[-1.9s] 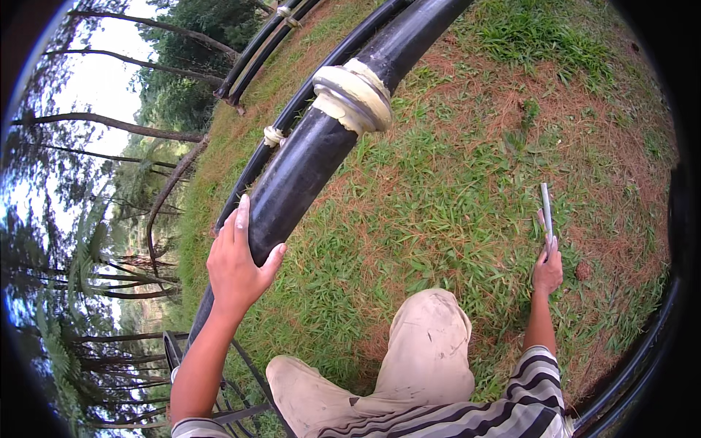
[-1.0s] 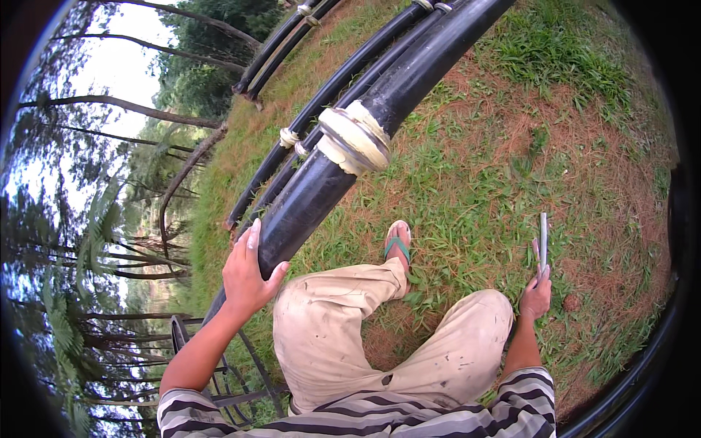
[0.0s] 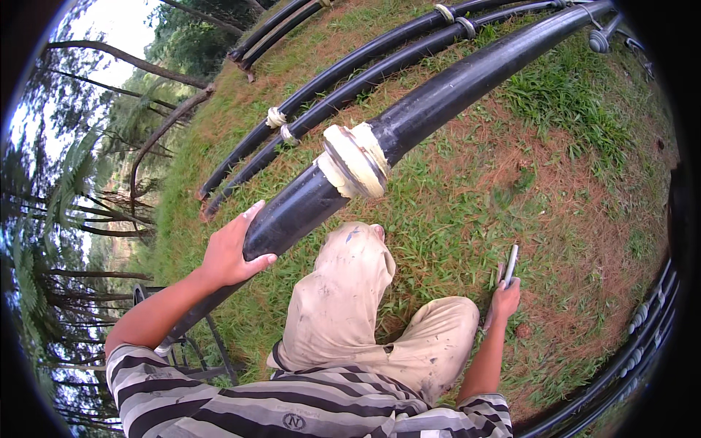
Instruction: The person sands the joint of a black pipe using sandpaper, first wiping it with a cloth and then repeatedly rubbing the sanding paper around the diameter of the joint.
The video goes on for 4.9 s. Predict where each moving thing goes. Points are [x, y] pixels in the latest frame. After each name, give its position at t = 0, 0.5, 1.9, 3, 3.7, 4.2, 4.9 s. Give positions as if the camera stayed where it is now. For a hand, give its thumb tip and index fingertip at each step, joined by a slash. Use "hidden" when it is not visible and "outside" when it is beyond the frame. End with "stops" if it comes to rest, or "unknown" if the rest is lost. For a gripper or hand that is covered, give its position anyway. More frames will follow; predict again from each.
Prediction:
grey tube-shaped stick: [509, 270] [521, 316] [437, 366] [443, 371] [453, 349] stops
left hand: [274, 259]/[260, 202] [282, 259]/[274, 195] [368, 123]/[384, 118] [369, 119]/[390, 123] [372, 128]/[392, 136] [368, 128]/[395, 136] [366, 135]/[393, 140]
right hand: [507, 282]/[514, 280] [540, 319]/[539, 316] [425, 324]/[438, 330] [440, 337]/[450, 345] [447, 339]/[454, 350] stops

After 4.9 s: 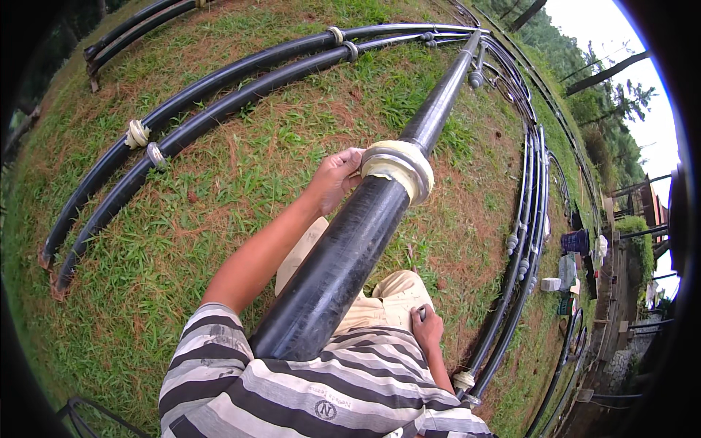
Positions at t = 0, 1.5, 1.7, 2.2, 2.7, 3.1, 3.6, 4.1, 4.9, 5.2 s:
grey tube-shaped stick: [422, 314] [442, 272] [426, 254] [425, 269] [419, 263] [428, 258] [435, 253] [441, 245] [455, 234] [450, 246]
left hand: [358, 149]/[374, 154] [369, 181]/[383, 185] [367, 186]/[379, 192] [363, 184]/[375, 191] [359, 186]/[371, 193] [359, 183]/[371, 189] [362, 181]/[373, 189] [363, 184]/[376, 190] stops
right hand: [415, 310]/[421, 314] [417, 345]/[442, 337] [413, 335]/[430, 324] [417, 332]/[432, 322] [413, 340]/[434, 329] [425, 320]/[433, 316] [429, 330]/[446, 316] [440, 319]/[452, 309] [469, 284]/[458, 295] [461, 289]/[455, 303]

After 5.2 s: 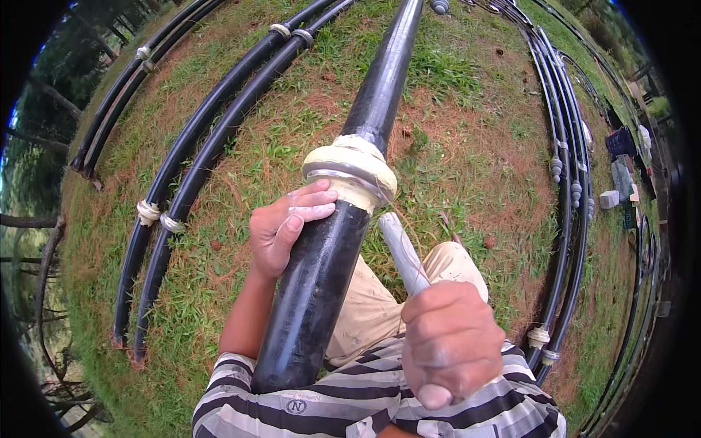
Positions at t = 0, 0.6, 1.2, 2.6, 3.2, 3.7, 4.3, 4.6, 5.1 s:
grey tube-shaped stick: [414, 276] [416, 290] [401, 280] hidden hidden hidden [402, 222] stops
left hand: [303, 211]/[334, 202] [300, 212]/[331, 202] [287, 206]/[309, 197] [306, 225]/[319, 198] [295, 217]/[313, 203] [298, 222]/[314, 202] [343, 180]/[343, 147] [343, 189]/[333, 153] [349, 201]/[324, 153]
right hand: [419, 347]/[432, 347] [424, 370]/[433, 355] [389, 279]/[401, 277] [461, 256]/[468, 246] [460, 256]/[468, 246] [459, 256]/[467, 247] [456, 240]/[464, 232] [452, 241]/[460, 234] [445, 232]/[444, 213]

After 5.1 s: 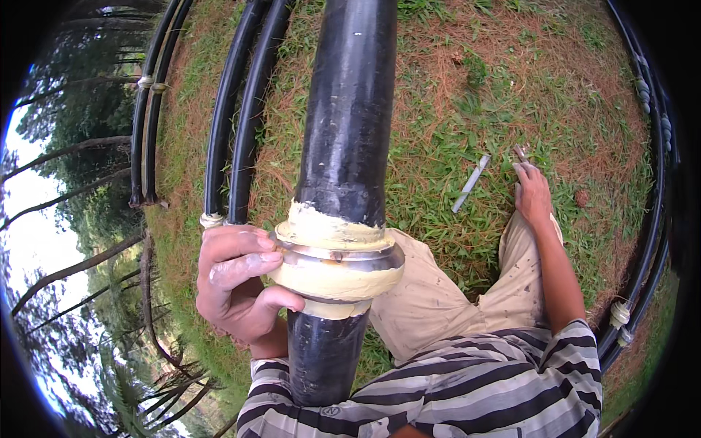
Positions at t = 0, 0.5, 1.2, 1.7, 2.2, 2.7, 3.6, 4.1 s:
maroon sandpaper sheet: [522, 159] [522, 159] [522, 159] [522, 165] [505, 169] [519, 170] [437, 341] [445, 393]
left hand: [320, 310]/[271, 250] [324, 306]/[281, 244] [327, 285]/[285, 236] [292, 234]/[278, 208] [302, 250]/[265, 223] [310, 232]/[278, 207] [370, 373]/[348, 350] outside
right hand: [523, 187]/[519, 163] [530, 183]/[534, 161] [532, 192]/[538, 179] [531, 188]/[531, 181] [518, 177]/[520, 179] [523, 199]/[521, 195] [475, 336]/[477, 319] [496, 363]/[501, 349]

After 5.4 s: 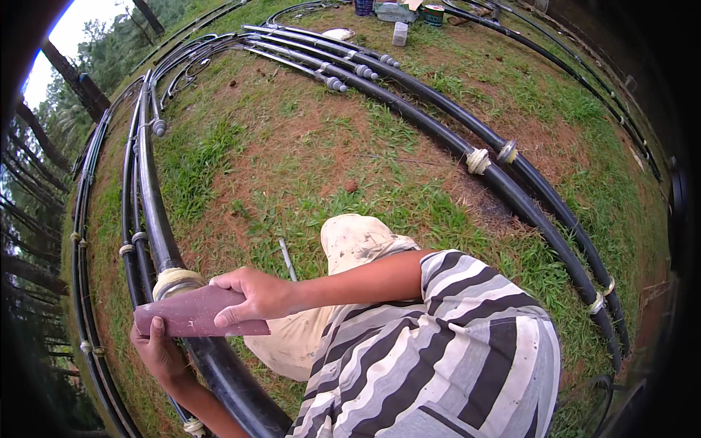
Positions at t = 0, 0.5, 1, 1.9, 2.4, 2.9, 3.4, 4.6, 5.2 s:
maroon sandpaper sheet: [199, 313] [154, 304] [176, 295] [163, 296] [165, 296] [163, 296] [158, 309] hidden hidden
left hand: [156, 318]/[156, 309] [133, 319]/[127, 305] [131, 308]/[147, 308] [148, 297]/[148, 293] [146, 280]/[151, 286] [142, 277]/[149, 288] [139, 292]/[145, 297] [153, 298]/[153, 297] [147, 298]/[148, 299]
right hand: [217, 318]/[209, 301] [205, 294]/[187, 292] [211, 308]/[194, 304] [185, 305]/[162, 298] [174, 313]/[158, 302] [179, 320]/[160, 301] [171, 324]/[157, 304] stops

